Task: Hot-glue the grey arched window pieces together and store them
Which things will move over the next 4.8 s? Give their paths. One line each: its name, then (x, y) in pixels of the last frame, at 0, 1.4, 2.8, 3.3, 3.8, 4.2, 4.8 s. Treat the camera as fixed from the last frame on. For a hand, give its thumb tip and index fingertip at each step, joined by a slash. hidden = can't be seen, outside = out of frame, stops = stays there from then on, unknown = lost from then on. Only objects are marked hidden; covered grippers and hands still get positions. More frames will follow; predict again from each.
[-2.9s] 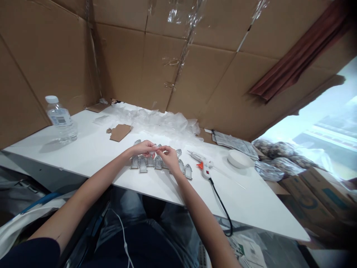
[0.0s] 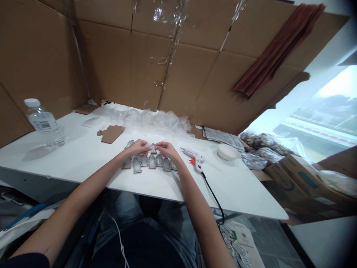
left hand: (153, 148)/(148, 152) (152, 148)/(149, 150) (143, 141)/(140, 143) (140, 140)/(139, 144) (131, 140)/(132, 137) (131, 145)/(130, 144) (133, 141)/(132, 142)
right hand: (156, 148)/(155, 148) (154, 146)/(152, 146) (150, 145)/(148, 143) (144, 139)/(142, 140) (141, 143)/(140, 141) (169, 137)/(168, 137) (193, 160)/(203, 170)

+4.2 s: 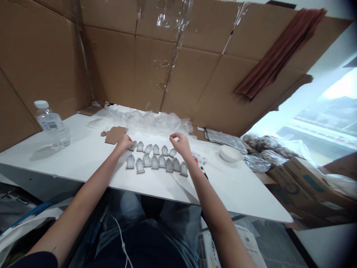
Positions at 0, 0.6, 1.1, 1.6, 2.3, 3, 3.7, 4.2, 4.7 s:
white hot glue gun with orange trigger: (200, 161) (200, 160) (204, 157) (214, 162) (211, 165) (208, 165) stops
left hand: (133, 146)/(133, 145) (136, 142)/(135, 143) (165, 181)/(163, 182) (179, 187)/(185, 182) (181, 191)/(189, 184) (179, 191)/(185, 185) stops
right hand: (172, 139)/(170, 138) (195, 162)/(206, 171) (204, 163)/(205, 170) (205, 164)/(213, 168) (208, 174)/(217, 172) stops

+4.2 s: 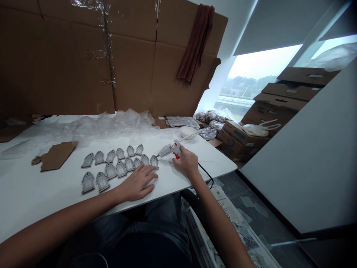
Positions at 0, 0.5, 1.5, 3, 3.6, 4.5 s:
white hot glue gun with orange trigger: (173, 149) (173, 149) (171, 153) (172, 152) (168, 148) (164, 148)
left hand: (153, 186)/(158, 178) (153, 185)/(158, 178) (151, 181)/(152, 179) (152, 181)/(155, 174) (150, 180)/(151, 170) (151, 179)/(152, 171)
right hand: (176, 157)/(180, 152) (176, 157)/(181, 152) (174, 160)/(179, 156) (175, 160)/(180, 157) (170, 156)/(175, 153) (167, 157)/(171, 153)

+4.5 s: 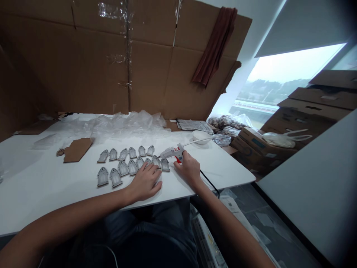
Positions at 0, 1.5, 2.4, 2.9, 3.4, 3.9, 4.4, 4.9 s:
white hot glue gun with orange trigger: (175, 152) (179, 153) (177, 155) (177, 155) (180, 152) (166, 155) stops
left hand: (161, 181)/(162, 174) (161, 182)/(158, 180) (161, 182)/(158, 180) (161, 182)/(158, 180) (160, 183)/(157, 181) (149, 185)/(149, 181) stops
right hand: (178, 161)/(182, 157) (180, 160)/(186, 158) (181, 163)/(185, 160) (180, 163)/(185, 159) (182, 160)/(188, 158) (169, 162)/(174, 158) (170, 162)/(175, 159) (172, 162)/(175, 159)

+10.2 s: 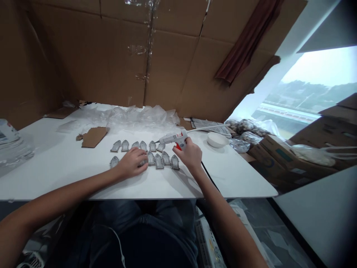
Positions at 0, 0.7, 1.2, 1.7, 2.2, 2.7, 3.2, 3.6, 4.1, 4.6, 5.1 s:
white hot glue gun with orange trigger: (177, 139) (175, 139) (177, 137) (173, 142) (171, 144) (169, 144) (169, 144) (169, 145) (169, 144) (170, 145) (168, 148)
left hand: (147, 164)/(148, 162) (143, 159)/(145, 158) (143, 160)/(146, 159) (144, 165)/(148, 163) (145, 167)/(149, 166) (145, 170)/(153, 165) (145, 171)/(153, 166) (145, 171)/(152, 167) (145, 171)/(151, 168) (145, 170)/(150, 168) (144, 169)/(149, 167)
right hand: (176, 147)/(184, 144) (173, 151)/(181, 145) (174, 149)/(184, 146) (174, 152)/(181, 148) (173, 154)/(180, 150) stops

